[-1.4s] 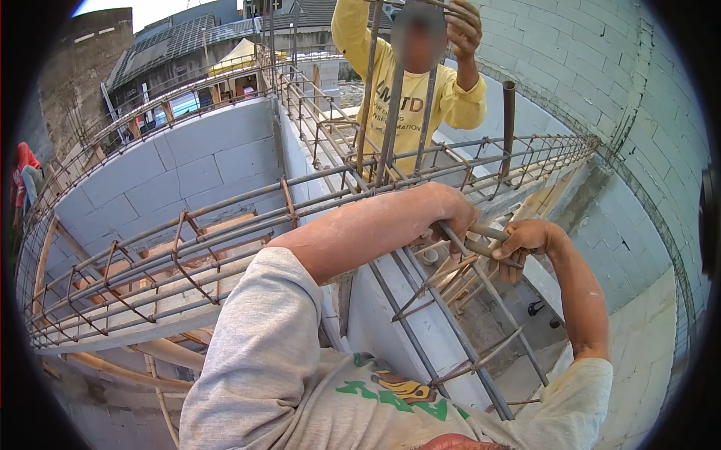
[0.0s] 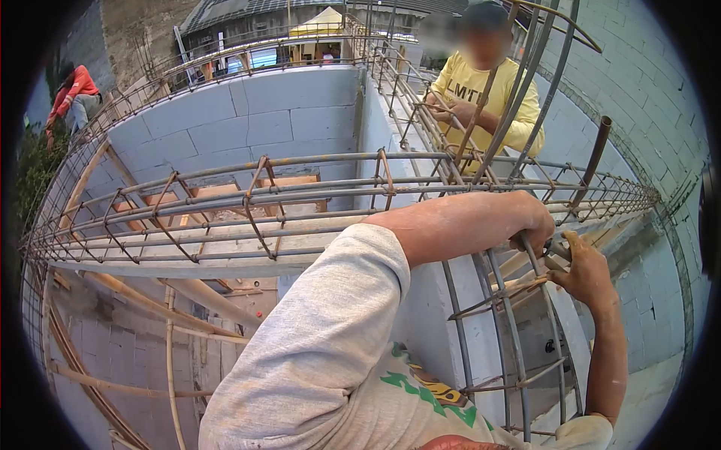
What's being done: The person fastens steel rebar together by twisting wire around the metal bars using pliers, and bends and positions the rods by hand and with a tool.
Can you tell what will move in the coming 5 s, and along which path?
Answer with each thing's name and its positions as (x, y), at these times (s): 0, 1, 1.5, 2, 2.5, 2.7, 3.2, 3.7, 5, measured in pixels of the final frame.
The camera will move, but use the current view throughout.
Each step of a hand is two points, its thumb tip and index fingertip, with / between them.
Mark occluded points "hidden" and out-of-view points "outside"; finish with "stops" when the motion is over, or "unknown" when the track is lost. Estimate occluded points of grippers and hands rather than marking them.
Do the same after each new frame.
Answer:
metal tying pliers: (558, 254) (542, 259) (548, 269) (565, 263) (581, 260) (582, 256) (571, 263) (583, 199) (591, 118)
left hand: (534, 266)/(518, 251) (524, 275)/(526, 249) (521, 276)/(527, 254) (543, 246)/(560, 227) (562, 230)/(574, 218) (568, 230)/(575, 223) (567, 236)/(569, 232) (592, 264)/(595, 252) (519, 206)/(515, 199)
right hand: (555, 276)/(566, 238) (543, 281)/(544, 270) (539, 276)/(537, 286) (561, 269)/(558, 282) (579, 262)/(570, 276) (583, 260)/(572, 275) (575, 270)/(564, 264) (589, 227)/(593, 195) (601, 156)/(609, 129)

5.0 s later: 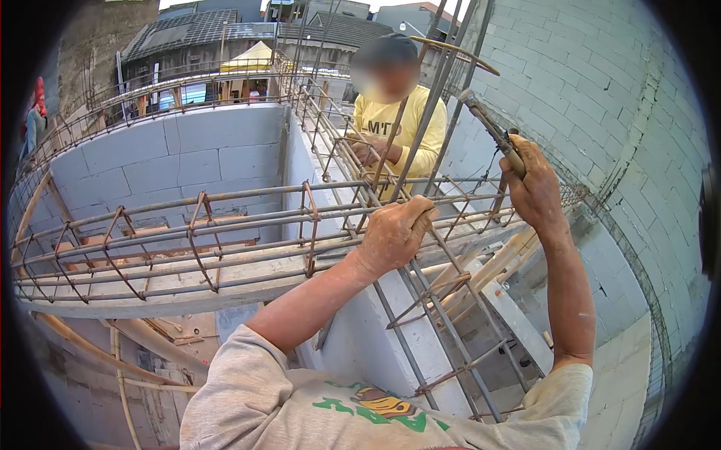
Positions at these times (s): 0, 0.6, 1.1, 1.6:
metal tying pliers: (495, 132) (484, 140) (477, 160) (481, 172)
left hand: (433, 216)/(428, 211) (438, 228)/(437, 220) (441, 234)/(444, 227) (453, 231)/(451, 231)
right hand: (505, 162)/(512, 137) (497, 168)/(501, 143) (491, 184)/(492, 160) (501, 191)/(497, 162)

